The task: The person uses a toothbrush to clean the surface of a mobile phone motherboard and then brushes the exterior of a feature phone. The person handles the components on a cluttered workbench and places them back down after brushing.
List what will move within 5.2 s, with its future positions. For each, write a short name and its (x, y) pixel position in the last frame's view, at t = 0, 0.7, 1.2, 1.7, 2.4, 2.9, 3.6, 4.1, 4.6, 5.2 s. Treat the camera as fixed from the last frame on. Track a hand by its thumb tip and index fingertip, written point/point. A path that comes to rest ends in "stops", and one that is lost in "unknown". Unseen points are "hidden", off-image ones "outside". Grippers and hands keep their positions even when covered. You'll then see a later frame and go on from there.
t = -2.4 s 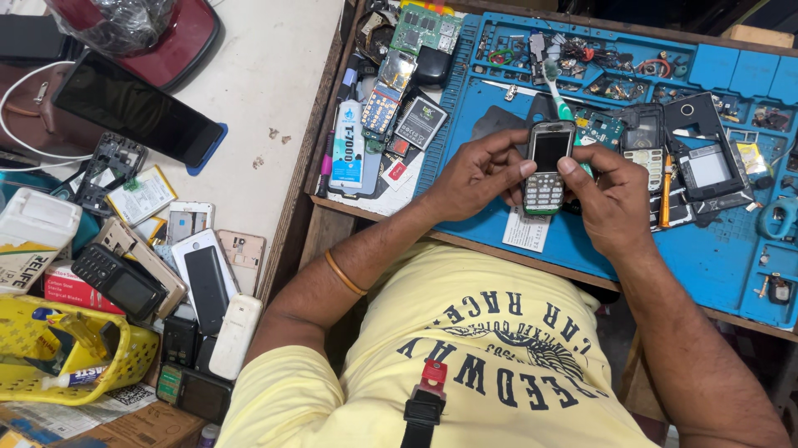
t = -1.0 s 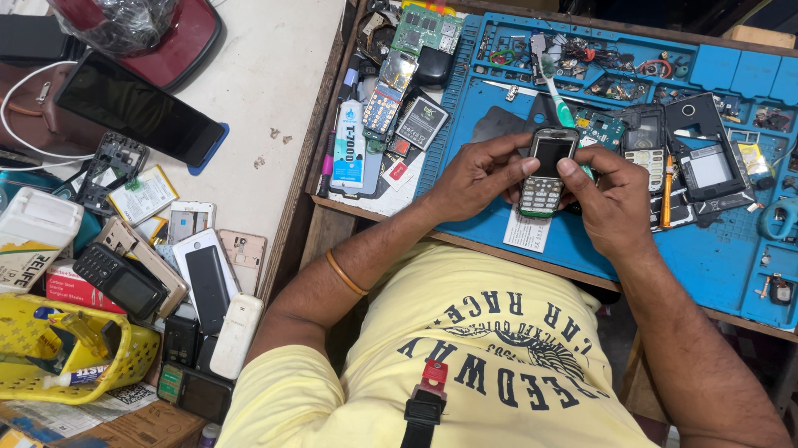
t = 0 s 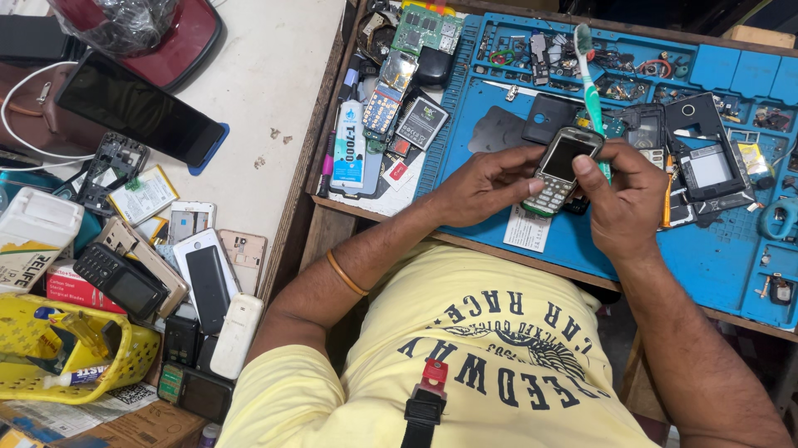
silver and green feature phone: (560, 172) (533, 159) (528, 167) (532, 160) (539, 175) (536, 158) (534, 148) (523, 145) (533, 142) (532, 140)
green and white toothbrush: (592, 100) (551, 132) (557, 128) (562, 124) (565, 121) (579, 110) (602, 84) (566, 155) (566, 138) (564, 156)
left hand: (536, 187)/(555, 150) (519, 152)/(522, 111) (525, 168)/(527, 118) (524, 164)/(532, 147) (531, 176)/(543, 152) (516, 147)/(525, 123) (530, 166)/(533, 114) (515, 156)/(501, 85) (525, 158)/(517, 107) (522, 155)/(503, 105)
right hand: (581, 162)/(575, 162) (550, 178)/(549, 169) (558, 173)/(556, 172) (560, 171)/(557, 171) (564, 167)/(560, 167) (581, 155)/(568, 149) (606, 153)/(596, 130) (548, 180)/(550, 171) (544, 177)/(554, 167) (547, 179)/(547, 172)

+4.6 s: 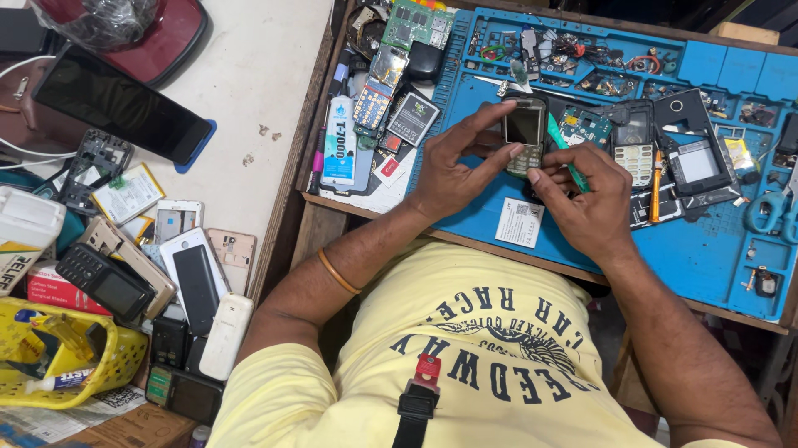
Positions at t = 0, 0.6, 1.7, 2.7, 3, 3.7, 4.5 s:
silver and green feature phone: (524, 138) (522, 137) (491, 98) (540, 158) (536, 142) (486, 111) (476, 106)
green and white toothbrush: (556, 134) (554, 152) (552, 131) (577, 172) (547, 132) (561, 110) (529, 147)
left hand: (515, 154)/(507, 104) (512, 152)/(493, 101) (468, 107)/(469, 80) (514, 157)/(526, 120) (522, 168)/(526, 106) (458, 101)/(500, 92) (461, 102)/(485, 84)
right hand: (535, 173)/(544, 163) (538, 175)/(538, 169) (582, 156)/(575, 141) (553, 175)/(554, 160) (529, 186)/(543, 158) (589, 167)/(585, 132) (545, 176)/(546, 161)

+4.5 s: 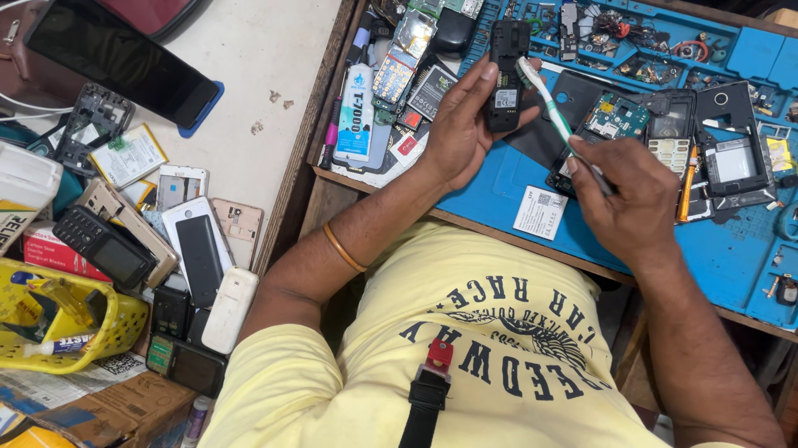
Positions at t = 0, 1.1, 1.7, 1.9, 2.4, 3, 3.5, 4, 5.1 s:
silver and green feature phone: (506, 76) (522, 102) (532, 100) (531, 97) (519, 96) (519, 95) (533, 124) (541, 124) (541, 135)
green and white toothbrush: (561, 124) (574, 136) (567, 161) (580, 148) (569, 139) (578, 138) (601, 146) (598, 136) (564, 158)
left hand: (490, 71)/(518, 51) (489, 70)/(535, 75) (500, 83)/(539, 71) (498, 79)/(535, 68) (492, 75)/(526, 61) (497, 75)/(528, 68) (518, 96)/(543, 107) (525, 99)/(549, 104) (525, 104)/(542, 126)
right hand: (575, 158)/(579, 141) (612, 167)/(605, 147) (614, 190)/(603, 165) (611, 184)/(604, 163) (612, 163)/(601, 144) (621, 171)/(610, 147) (663, 171)/(645, 150) (659, 169)/(631, 147) (630, 180)/(614, 161)

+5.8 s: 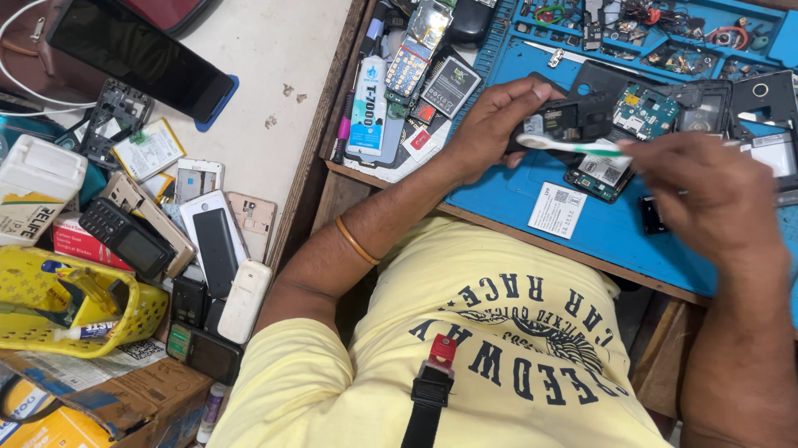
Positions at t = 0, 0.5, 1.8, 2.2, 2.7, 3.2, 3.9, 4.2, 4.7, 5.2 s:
silver and green feature phone: (561, 124) (559, 118) (563, 97) (566, 80) (561, 75) (572, 59) (616, 83) (558, 94) stops
green and white toothbrush: (591, 149) (612, 130) (613, 124) (605, 126) (639, 107) (778, 53) (704, 66) (706, 63) (761, 80) (667, 69)
left hand: (542, 92)/(564, 108) (539, 87)/(563, 104) (522, 74)/(550, 78) (521, 75)/(546, 65) (519, 74)/(539, 59) (531, 85)/(536, 53) (570, 123)/(575, 92) (622, 118)/(607, 88) (612, 121)/(609, 106) (593, 121)/(611, 112)
right hand: (655, 162)/(643, 147) (662, 153)/(654, 142) (659, 146)/(652, 135) (652, 151)/(646, 131) (659, 141)/(657, 121) (754, 129)/(751, 92) (631, 152)/(697, 104) (631, 152)/(694, 110) (670, 138)/(711, 100) (656, 126)/(646, 133)

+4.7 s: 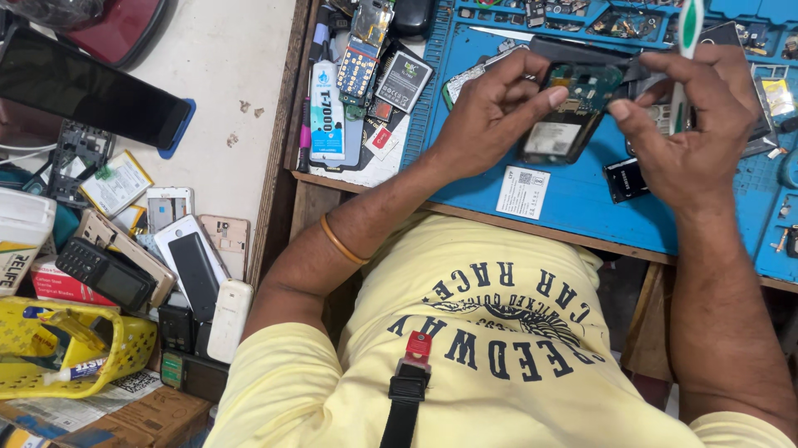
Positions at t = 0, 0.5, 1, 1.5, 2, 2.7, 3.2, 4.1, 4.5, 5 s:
green and white toothbrush: (687, 44) (599, 43) (586, 58) (611, 51) (608, 43) (595, 49) (586, 57) (586, 49) stops
opened smartphone with exposed motherboard: (571, 113) (561, 127) (552, 133) (564, 122) (566, 120) (560, 122) (555, 131) stops
left hand: (554, 100)/(552, 86) (536, 103)/(554, 92) (529, 108)/(548, 105) (537, 122)/(545, 67) (539, 124)/(542, 69) (533, 126)/(536, 79) (523, 113)/(531, 102) (518, 104)/(522, 97) (520, 108)/(526, 95) (520, 107)/(529, 92)
right hand: (612, 111)/(645, 68) (598, 100)/(591, 108) (586, 115)/(584, 117) (600, 108)/(596, 109) (608, 101)/(598, 105) (594, 111)/(586, 106) (586, 117)/(578, 112) (586, 119)/(580, 107) (586, 117)/(581, 112) (583, 119)/(579, 116)

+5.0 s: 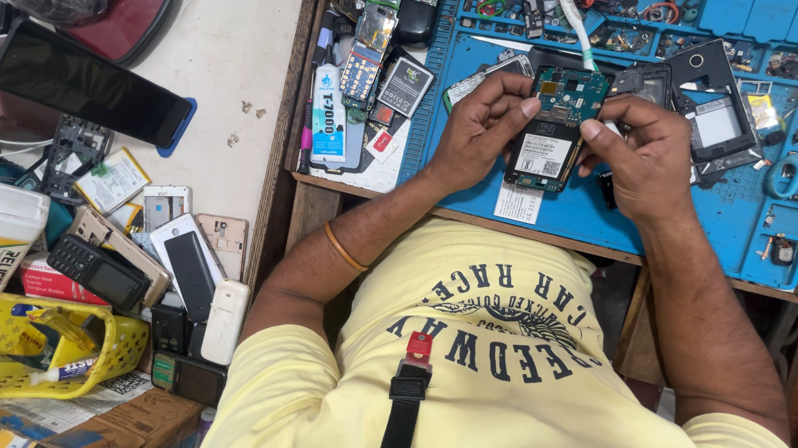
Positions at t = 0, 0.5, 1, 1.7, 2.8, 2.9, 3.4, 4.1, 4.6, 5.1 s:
green and white toothbrush: (589, 57) (592, 58) (585, 61) (586, 64) (656, 49) (654, 61) (599, 89) (585, 102) (596, 103) (589, 82)
opened smartphone with exposed motherboard: (557, 129) (561, 131) (557, 133) (556, 136) (536, 111) (525, 100) (534, 108) (532, 109) (530, 107) (535, 112)
left hand: (528, 109)/(537, 95) (522, 101)/(544, 93) (532, 107)/(543, 104) (533, 108)/(538, 108) (529, 101)/(536, 81) (519, 85)/(526, 73) (528, 97)/(536, 69) (528, 99)/(531, 71) (526, 103)/(531, 76) (530, 102)/(532, 65)
right hand: (589, 123)/(584, 120) (594, 115)/(584, 124) (589, 118)/(580, 123) (592, 115)/(583, 125) (625, 100)/(622, 76) (636, 101)/(656, 55) (635, 110)/(615, 93) (639, 122)/(612, 99) (634, 124)/(605, 100) (638, 106)/(615, 85)

